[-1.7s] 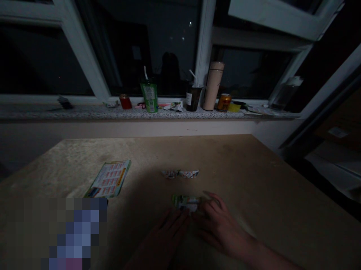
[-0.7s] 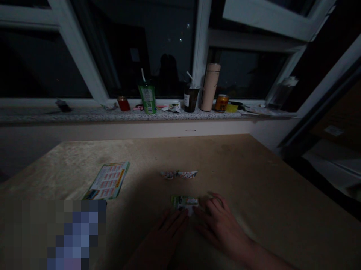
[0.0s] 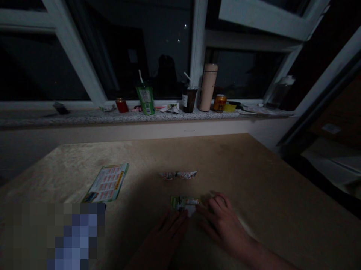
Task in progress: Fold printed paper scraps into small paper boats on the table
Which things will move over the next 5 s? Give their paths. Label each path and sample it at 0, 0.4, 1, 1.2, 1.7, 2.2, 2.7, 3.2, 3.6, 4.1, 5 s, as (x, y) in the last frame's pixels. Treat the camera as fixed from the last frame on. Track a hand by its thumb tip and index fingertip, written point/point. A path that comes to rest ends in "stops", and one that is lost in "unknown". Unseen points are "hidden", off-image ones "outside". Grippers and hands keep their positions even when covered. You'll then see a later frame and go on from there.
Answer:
green and white printed folded paper: (187, 205) (186, 205) (186, 205) (185, 205) (185, 204) (183, 206) (185, 208) (182, 213) (184, 217) stops
left hand: (184, 261)/(191, 220) (181, 259)/(192, 222) (177, 253)/(191, 221) (180, 252)/(192, 220) (172, 247)/(189, 223) (172, 247)/(188, 223) (174, 244)/(183, 214) (173, 233)/(179, 210) (175, 233)/(185, 216) (172, 232)/(188, 225) (175, 231)/(186, 222)
right hand: (199, 220)/(195, 210) (201, 217)/(196, 208) (195, 235)/(187, 218) (195, 232)/(187, 218) (193, 225)/(187, 218) (199, 231)/(187, 207) (198, 232)/(191, 217) (196, 239)/(188, 229) (194, 239)/(192, 239) (194, 233)/(196, 233) (193, 230)/(191, 230)

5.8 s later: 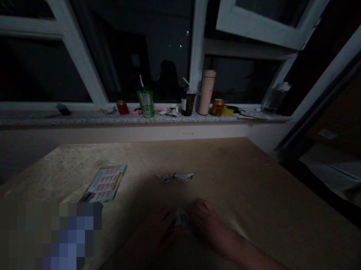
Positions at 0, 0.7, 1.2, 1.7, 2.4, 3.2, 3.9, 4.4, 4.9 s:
green and white printed folded paper: (181, 219) (177, 225) (176, 220) (174, 221) (176, 221) (181, 220) (181, 217) (184, 219) (184, 218)
left hand: (174, 233)/(179, 222) (170, 221)/(176, 222) (169, 222)/(175, 219) unknown
right hand: (189, 223)/(189, 228) (179, 224)/(179, 221) (177, 220)/(179, 219) (179, 219)/(176, 217) (177, 222)/(175, 218) (184, 224)/(177, 202) (190, 225)/(177, 201) (194, 226)/(178, 202) (197, 224)/(179, 204)

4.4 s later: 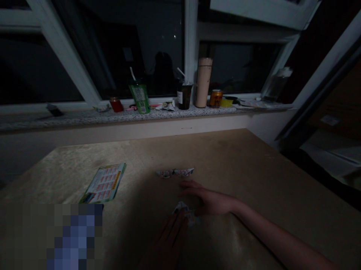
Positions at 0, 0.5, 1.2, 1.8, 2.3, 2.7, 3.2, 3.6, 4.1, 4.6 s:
green and white printed folded paper: (186, 213) (186, 213) (186, 213) (183, 214) (180, 214) (177, 210) (178, 208) (179, 216) (179, 217) (176, 213)
left hand: (176, 252)/(188, 220) (179, 250)/(188, 221) (180, 254)/(188, 220) (183, 254)/(186, 219) (168, 224)/(175, 209) (167, 217)/(170, 209) (166, 215)/(170, 211) (163, 223)/(172, 217) (164, 232)/(177, 218) (173, 246)/(186, 219)
right hand: (197, 219)/(179, 197) (199, 217)/(180, 199) (199, 216)/(178, 201) (197, 222)/(177, 203) (196, 220)/(179, 193) (186, 216)/(184, 203) (187, 209)/(189, 205) (187, 219)/(189, 212) (188, 221)/(187, 214) (188, 222)/(188, 215)

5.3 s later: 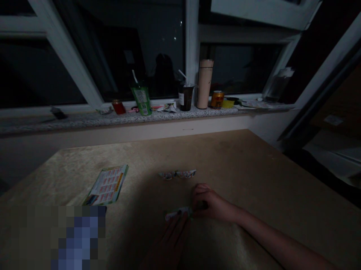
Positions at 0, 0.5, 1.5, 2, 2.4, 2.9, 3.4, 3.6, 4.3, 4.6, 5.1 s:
green and white printed folded paper: (179, 214) (180, 214) (180, 212) (180, 213) (179, 213) (184, 219) (178, 221) (176, 221) (174, 218) (175, 222) (176, 225)
left hand: (182, 256)/(193, 222) (188, 264)/(195, 224) unknown
right hand: (192, 220)/(194, 213) (192, 218)/(192, 211) (195, 214)/(191, 210) (196, 210)/(191, 209) (194, 212)/(190, 210) (193, 216)/(191, 210) (189, 223)/(186, 219) (183, 235)/(181, 223) (178, 230)/(181, 223) (178, 239)/(181, 225) (180, 245)/(180, 225)

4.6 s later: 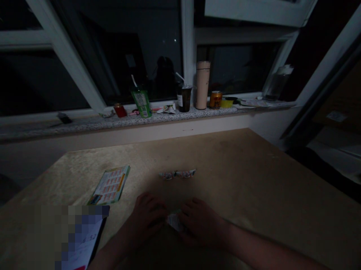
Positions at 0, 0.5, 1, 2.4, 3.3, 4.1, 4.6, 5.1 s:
green and white printed folded paper: (175, 221) (176, 224) (177, 224) (174, 222) (179, 226) (182, 223) (186, 225) (187, 222)
left hand: (161, 219)/(167, 220) (163, 225)/(167, 226) (163, 223)/(167, 222) (160, 222)/(172, 204) (164, 222)/(170, 210) (165, 226)/(173, 217) (169, 228)/(190, 222) (172, 235)/(189, 229)
right hand: (178, 237)/(182, 224) (180, 243)/(180, 224) (179, 242)/(181, 224) (178, 245)/(171, 233) (190, 226)/(176, 220) (193, 217)/(186, 212) (191, 218)/(188, 216) (190, 218)/(190, 219)

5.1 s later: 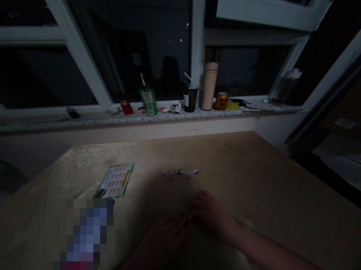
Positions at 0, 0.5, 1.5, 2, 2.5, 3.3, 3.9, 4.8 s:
green and white printed folded paper: (189, 221) (188, 224) (190, 218) (189, 220) (190, 218) (186, 218) (182, 214) (185, 220)
left hand: (174, 232)/(191, 227) (183, 248)/(199, 228) (188, 256)/(192, 219) (190, 259)/(187, 218) (190, 257)/(187, 213) (185, 250)/(180, 210) (176, 249)/(173, 210) (175, 221)/(181, 217)
right hand: (192, 217)/(192, 218) (198, 223)/(192, 219) (197, 219)/(193, 216) (193, 225)/(188, 213) (194, 222)/(190, 212) (197, 216)/(194, 214) (198, 215)/(192, 206) (197, 210)/(197, 214)

